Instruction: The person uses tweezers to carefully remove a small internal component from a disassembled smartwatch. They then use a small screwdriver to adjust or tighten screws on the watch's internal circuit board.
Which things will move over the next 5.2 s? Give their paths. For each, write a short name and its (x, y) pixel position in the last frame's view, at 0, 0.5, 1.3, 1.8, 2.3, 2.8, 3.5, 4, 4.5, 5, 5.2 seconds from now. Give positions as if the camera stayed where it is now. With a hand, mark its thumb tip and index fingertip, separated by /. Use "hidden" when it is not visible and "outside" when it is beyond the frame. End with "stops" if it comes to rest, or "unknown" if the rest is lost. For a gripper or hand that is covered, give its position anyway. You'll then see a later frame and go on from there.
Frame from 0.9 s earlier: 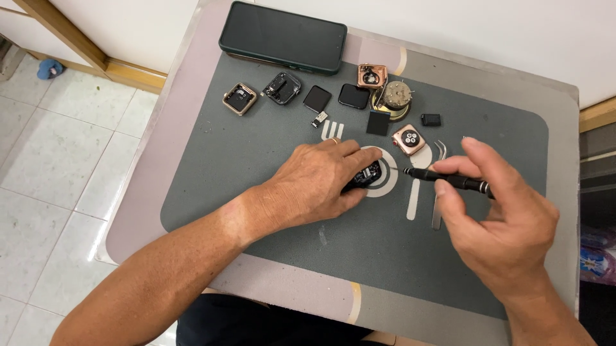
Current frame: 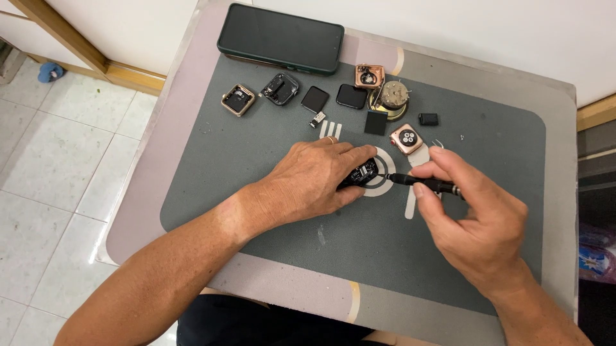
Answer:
black precision screwdriver: (424, 183) (448, 172) (475, 93) (481, 94) (523, 120) (499, 125) (507, 121) (507, 123) (504, 121) stops
black opened smartwatch with circuit board: (359, 173) (353, 168) (335, 176) (335, 176) (335, 176) (335, 176) (335, 176) (335, 176) (335, 176) (329, 178) (326, 187)
rose gold smartwatch with sensor back: (407, 138) (407, 138) (407, 138) (407, 138) (407, 138) (422, 144) (421, 141) (421, 139) (415, 142) (409, 144) (409, 144)
left hand: (362, 190)/(373, 151) (351, 184)/(365, 146) (411, 100)/(409, 88) (398, 86)/(386, 102) (395, 133)/(387, 138) (424, 154)/(426, 137) (404, 156)/(419, 146) (412, 145)/(428, 116) (422, 135)/(420, 138) (331, 203)/(326, 154) (338, 191)/(355, 172)
right hand: (420, 182)/(435, 153) (447, 170)/(475, 140) (480, 89)/(509, 45) (487, 88)/(516, 49) (536, 112)/(563, 90) (514, 120)/(541, 94) (520, 113)/(536, 92) (521, 114)/(534, 94) (517, 111)/(532, 91) (516, 114)/(533, 92) (513, 113)/(527, 93)

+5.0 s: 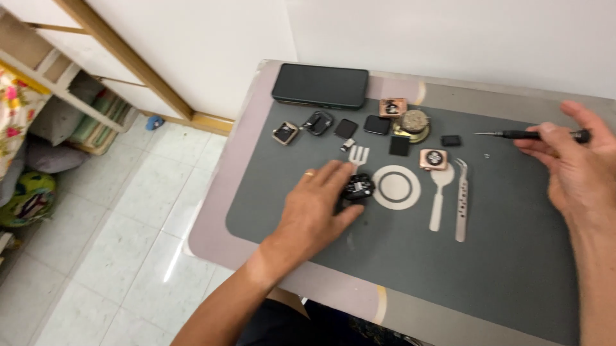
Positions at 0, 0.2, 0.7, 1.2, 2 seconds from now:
black opened smartwatch with circuit board: (356, 187) (354, 195) (350, 214) stops
left hand: (358, 209)/(353, 166) (364, 198)/(377, 181) (314, 132)/(309, 116) (318, 135)/(320, 95) (355, 136)/(336, 133)

